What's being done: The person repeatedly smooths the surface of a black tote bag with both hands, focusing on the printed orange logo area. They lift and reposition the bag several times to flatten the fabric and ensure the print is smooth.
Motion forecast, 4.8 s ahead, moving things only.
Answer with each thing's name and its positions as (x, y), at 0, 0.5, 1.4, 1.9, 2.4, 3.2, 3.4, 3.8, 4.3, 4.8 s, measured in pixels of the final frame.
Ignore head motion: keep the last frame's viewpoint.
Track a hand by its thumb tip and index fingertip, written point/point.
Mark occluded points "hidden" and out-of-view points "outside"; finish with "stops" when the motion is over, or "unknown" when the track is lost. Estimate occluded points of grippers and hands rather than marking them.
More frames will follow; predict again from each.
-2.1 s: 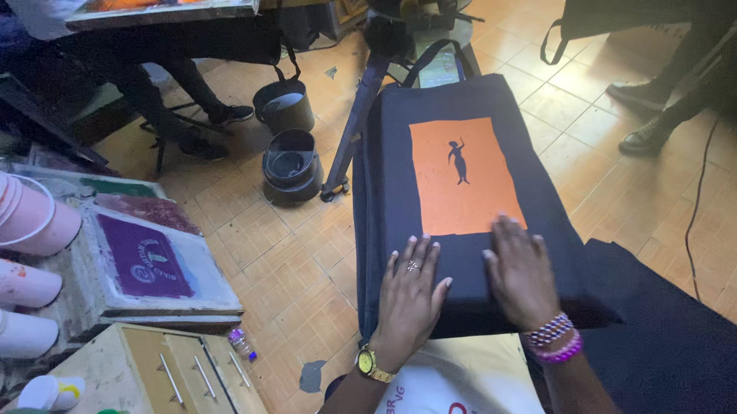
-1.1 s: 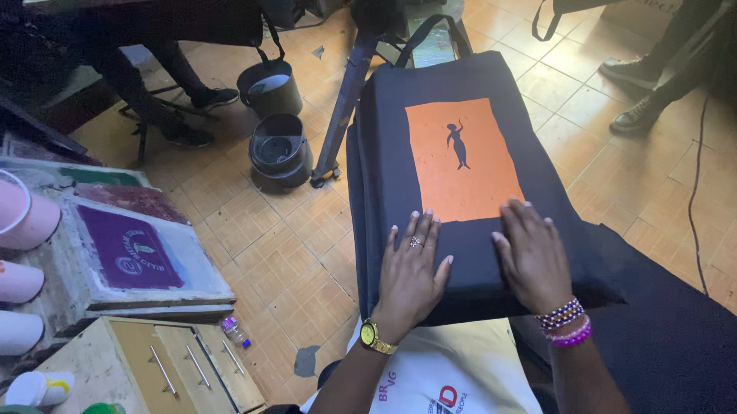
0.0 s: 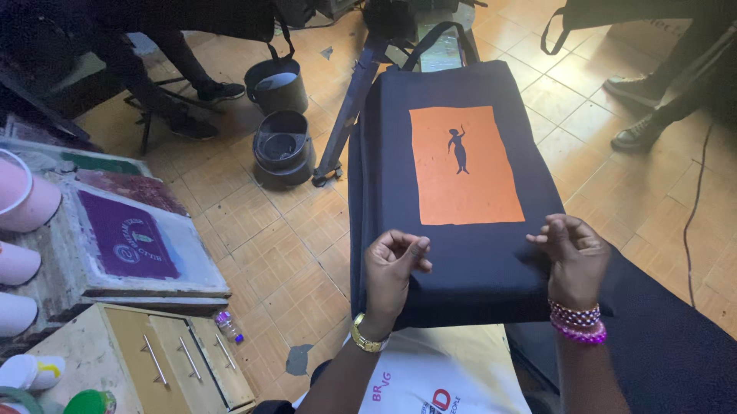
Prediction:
left hand: (424, 238)/(417, 245) (467, 254)/(462, 226) (465, 259)/(443, 222) (471, 257)/(445, 223) (431, 248)/(422, 243) (396, 236)/(418, 215) (358, 229)/(430, 214) (451, 251)/(431, 215) (455, 252)/(433, 221) (454, 258)/(431, 224)
right hand: (554, 220)/(549, 221) (521, 217)/(508, 208) (472, 240)/(498, 205) (473, 237)/(491, 208) (520, 232)/(525, 229) (494, 239)/(495, 216) (488, 243)/(491, 217) (488, 241)/(489, 219) (486, 243)/(486, 222) (480, 247)/(483, 223)

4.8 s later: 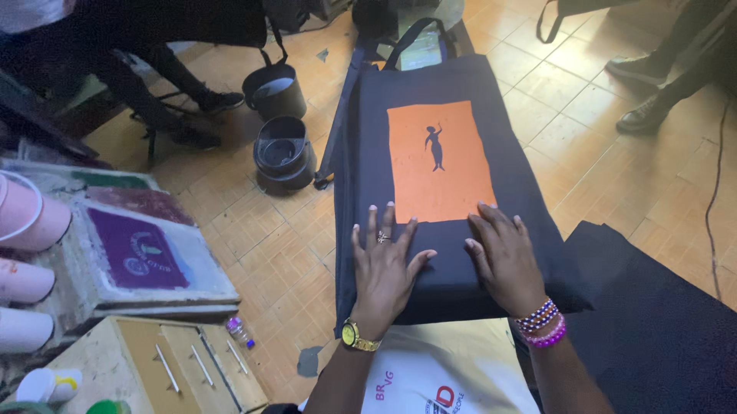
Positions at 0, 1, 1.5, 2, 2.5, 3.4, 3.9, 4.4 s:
black tote bag with orange print: (441, 176) (436, 179) (330, 176) (140, 21) stops
black tote bag with orange print: (599, 6) (599, 6) (599, 6) (599, 6) (599, 6) (428, 172) stops
rotating screen printing carousel: (405, 9) outside outside (401, 6) (401, 6) (410, 10) (393, 15) (375, 4)
left hand: (437, 254)/(415, 221) (444, 253)/(396, 212) (380, 228)/(357, 206) (429, 281)/(428, 283) (454, 293)/(452, 298) (422, 248)/(416, 219) (420, 243)/(405, 210) (420, 243)/(413, 208)
right hand: (465, 242)/(468, 218) (459, 252)/(488, 219) (407, 264)/(395, 231) (456, 263)/(462, 264) (596, 267)/(594, 261) (434, 250)/(430, 219) (432, 239)/(443, 208) (425, 239)/(428, 208)

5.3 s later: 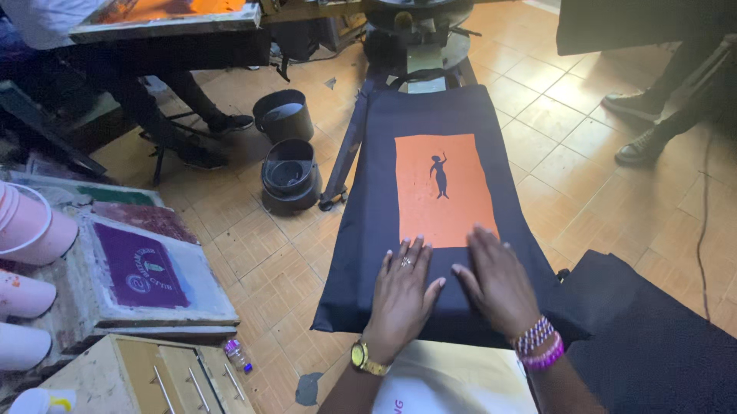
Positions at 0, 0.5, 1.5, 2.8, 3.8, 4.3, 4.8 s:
left hand: (442, 278)/(430, 246) (449, 284)/(434, 251) (441, 271)/(434, 242) (442, 268)/(421, 238) (384, 251)/(382, 237) (341, 254)/(330, 273) (322, 249)/(311, 271)
right hand: (455, 270)/(468, 235) (446, 272)/(458, 240) (460, 254)/(480, 224) (450, 269)/(463, 237) (504, 258)/(500, 250) (532, 265)/(522, 278) (568, 260)/(571, 265)

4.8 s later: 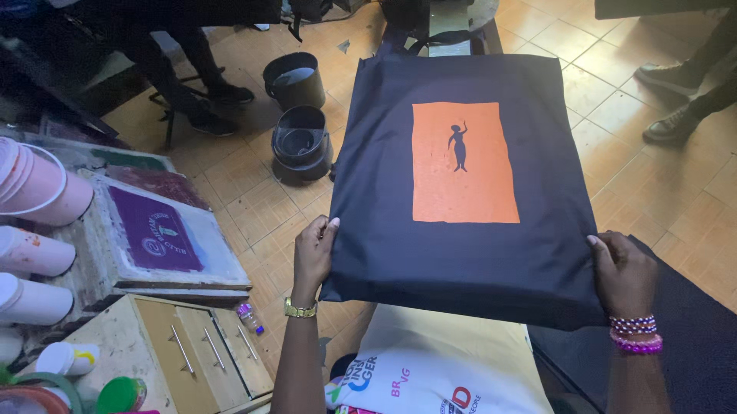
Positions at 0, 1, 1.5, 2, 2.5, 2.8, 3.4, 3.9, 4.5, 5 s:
black tote bag with orange print: (463, 182) (363, 169) (228, 5) stops
black tote bag with orange print: (656, 8) (656, 8) (656, 8) (656, 8) (600, 163) (483, 169) (467, 168) stops
rotating screen printing carousel: (441, 10) (445, 13) outside outside (471, 16) (466, 15) (447, 7) stops
left hand: (336, 219)/(324, 241) (367, 252)/(358, 232) (415, 276)/(417, 264) (456, 301)/(460, 293) (477, 291)/(481, 271) (488, 254)/(462, 214) (454, 273)/(455, 239) (439, 268)/(448, 250) (418, 257)/(420, 228) (422, 260)/(426, 230)
right hand: (591, 240)/(593, 245) (522, 277)/(523, 276) (514, 296)/(508, 292) (518, 322)/(509, 309) (598, 263)/(600, 237) (490, 253)/(505, 221) (464, 239)/(461, 211) (452, 231)/(455, 196) (456, 231)/(454, 200) (442, 235)/(455, 200)

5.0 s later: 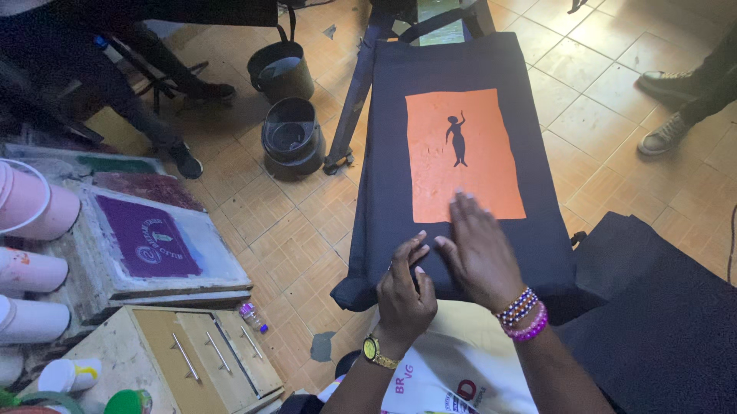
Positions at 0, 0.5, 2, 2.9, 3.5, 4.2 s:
left hand: (417, 270)/(419, 239) (407, 269)/(419, 239) (448, 251)/(442, 222) (351, 243)/(351, 252) (332, 238)/(329, 252) (336, 239)/(333, 258)
right hand: (437, 240)/(449, 202) (515, 225)/(473, 212) (467, 242)/(480, 213) (548, 239)/(534, 239) (590, 235)/(608, 259) (576, 237)/(593, 261)

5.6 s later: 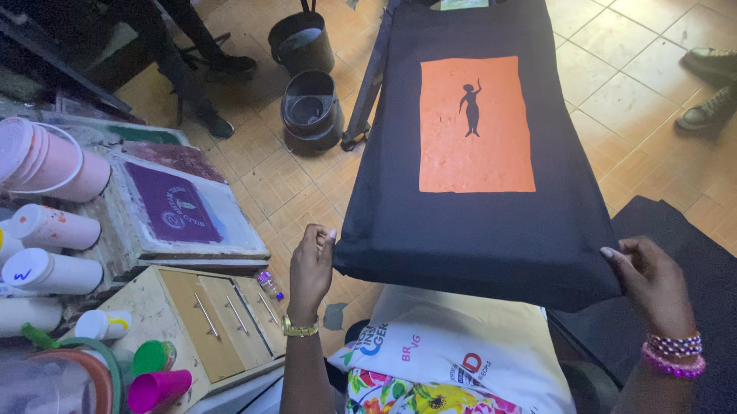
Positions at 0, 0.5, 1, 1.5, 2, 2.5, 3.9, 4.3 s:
left hand: (332, 233)/(329, 237) (360, 229)/(350, 245) (333, 223)/(333, 236) (332, 220)/(332, 235) (331, 220)/(331, 233) (330, 220)/(330, 231) (445, 223)/(448, 203) (439, 224)/(443, 211)
right hand: (605, 253)/(611, 255) (594, 233)/(609, 262) (624, 229)/(628, 253) (626, 229)/(627, 251) (630, 229)/(632, 249) (623, 229)/(624, 247) (464, 228)/(469, 191) (446, 223)/(452, 189)

